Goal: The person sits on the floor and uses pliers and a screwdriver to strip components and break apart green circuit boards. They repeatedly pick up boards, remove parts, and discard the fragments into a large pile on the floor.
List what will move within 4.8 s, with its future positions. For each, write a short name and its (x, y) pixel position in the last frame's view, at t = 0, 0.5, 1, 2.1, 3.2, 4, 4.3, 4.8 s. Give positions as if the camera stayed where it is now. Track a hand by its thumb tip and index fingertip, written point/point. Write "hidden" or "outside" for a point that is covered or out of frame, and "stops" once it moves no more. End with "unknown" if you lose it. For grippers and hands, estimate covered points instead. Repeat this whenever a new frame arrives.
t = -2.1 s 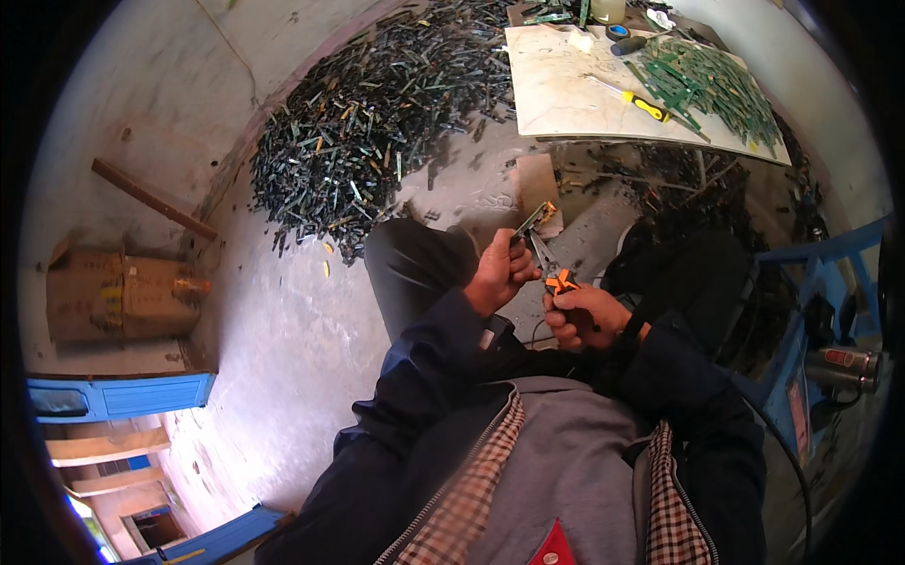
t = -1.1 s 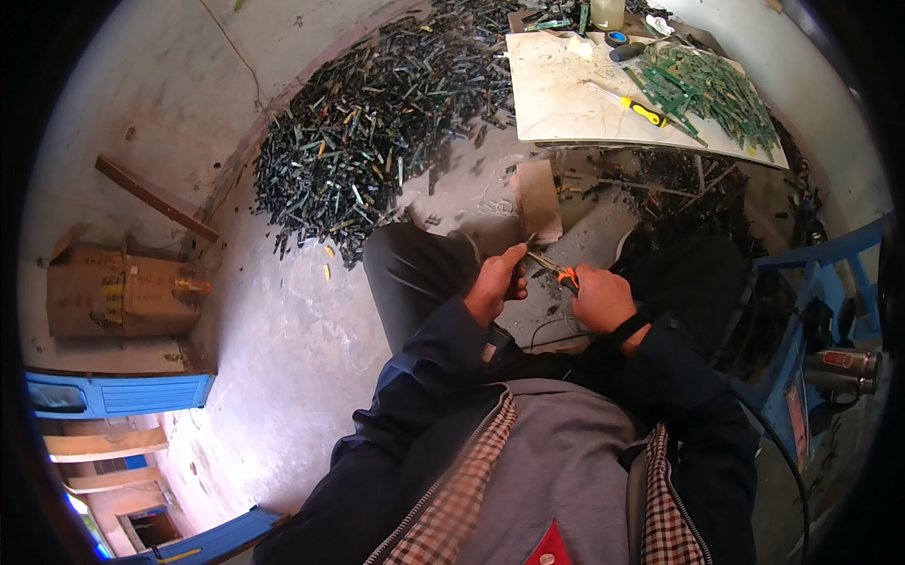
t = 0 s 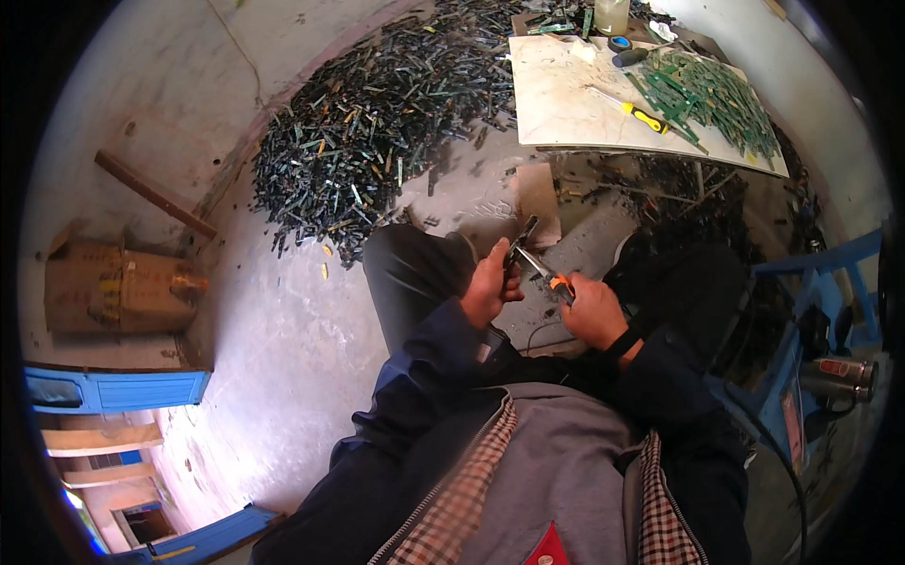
orange and black pliers: (557, 284) (551, 301) (580, 277) (580, 275) (580, 279) (567, 288) (623, 244) (606, 238)
narrow dark circuit board strip: (520, 240) (511, 244) (538, 241) (536, 242) (538, 239) (549, 266) (548, 250) (552, 265)
left hand: (504, 240)/(510, 266) (529, 240)/(521, 273) (494, 232)/(520, 270) (496, 234)/(520, 273) (503, 240)/(522, 279) (510, 245)/(522, 276) (511, 239)/(521, 272) (524, 248)/(532, 282)
right hand: (563, 299)/(568, 290) (556, 324)/(550, 331) (583, 293)/(588, 286) (587, 295)/(593, 284) (584, 299)/(591, 289) (568, 304)/(571, 300) (610, 250)/(606, 254) (579, 256)/(585, 252)

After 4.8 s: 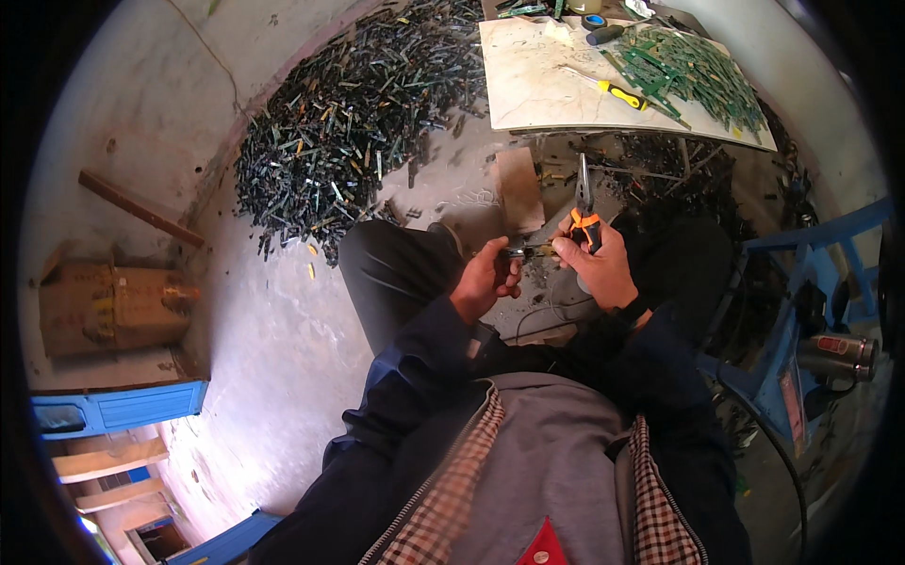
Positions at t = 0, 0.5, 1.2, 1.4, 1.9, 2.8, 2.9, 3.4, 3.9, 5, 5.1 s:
orange and black pliers: (585, 220) (582, 222) (570, 231) (562, 240) (580, 256) (566, 272) (565, 272) (566, 273) (559, 275) (548, 283) (552, 272)
narrow dark circuit board strip: (532, 251) (534, 252) (525, 257) (520, 264) (522, 261) (520, 262) (520, 261) (519, 260) (519, 265) (516, 258) (520, 250)
left hand: (502, 236)/(513, 270) (502, 232)/(516, 272) (492, 228)/(507, 254) (485, 224)/(502, 252) (483, 224)/(501, 251) (498, 227)/(509, 256) (498, 226)/(507, 255) (496, 227)/(507, 257) (496, 230)/(503, 257) (483, 221)/(492, 246) (482, 220)/(495, 247)
right hand: (558, 240)/(564, 236) (565, 245)/(569, 239) (550, 251)/(553, 247) (541, 258)/(543, 259) (582, 274)/(589, 262) (591, 279)/(589, 268) (591, 279)/(589, 269) (590, 286)/(589, 276) (584, 284)/(582, 276) (560, 299)/(567, 294) (564, 292)/(572, 284)

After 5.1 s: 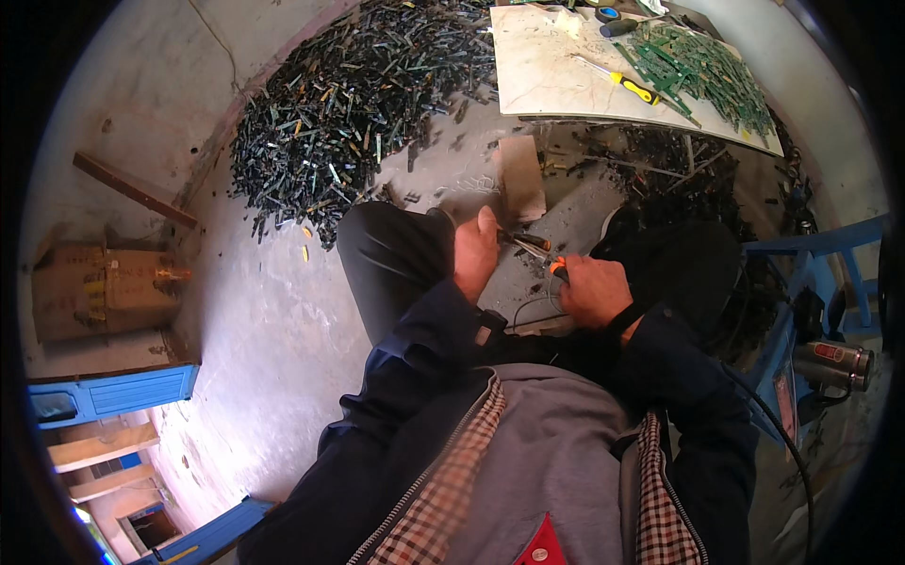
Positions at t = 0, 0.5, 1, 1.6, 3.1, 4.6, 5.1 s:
orange and black pliers: (556, 263) (560, 257) (544, 271) (562, 265) (588, 208) (558, 253) (569, 246)
narrow dark circuit board strip: (523, 239) (525, 224) (520, 213) (519, 215) (541, 234) (520, 254) (529, 239)
left hand: (486, 206)/(498, 234) (491, 213)/(500, 242) (495, 209)/(493, 239) (499, 214)/(497, 244) (517, 217)/(512, 257) (498, 206)/(524, 241) (505, 210)/(535, 243)
right hand: (567, 283)/(575, 276) (570, 275)/(578, 267) (541, 290)/(539, 297) (562, 284)/(567, 281) (571, 221)/(573, 221) (533, 269)/(537, 262) (540, 263)/(545, 256)

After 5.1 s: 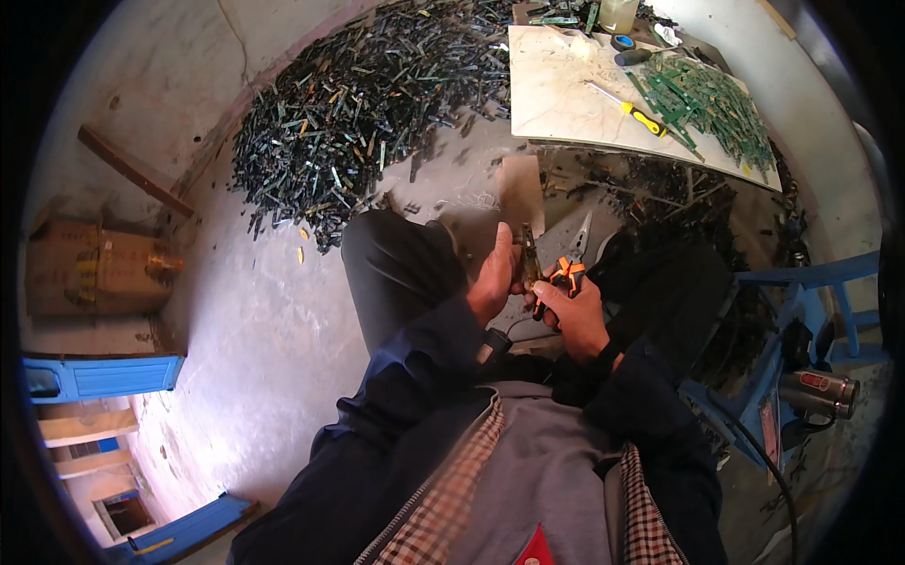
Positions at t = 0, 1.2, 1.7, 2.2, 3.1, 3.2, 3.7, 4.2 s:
orange and black pliers: (568, 270) (600, 109) (585, 104) stops
narrow dark circuit board strip: (529, 260) (558, 133) (562, 140) (579, 137) (552, 136) stops
yellow and black screwdriver: (636, 114) (636, 114) (636, 114) (636, 114) (649, 106) (655, 94) (625, 129) (614, 121)
left hand: (507, 230)/(533, 264) (552, 113)/(562, 154) (557, 118)/(568, 161) (565, 118)/(593, 147) (541, 125)/(553, 158) stops
right hand: (539, 285)/(544, 278) (600, 124)/(619, 106) (587, 109)/(591, 127) (595, 108)/(590, 115) (660, 116)/(668, 110) (668, 103)/(672, 102) (643, 109)/(649, 111) (617, 105)/(633, 105)

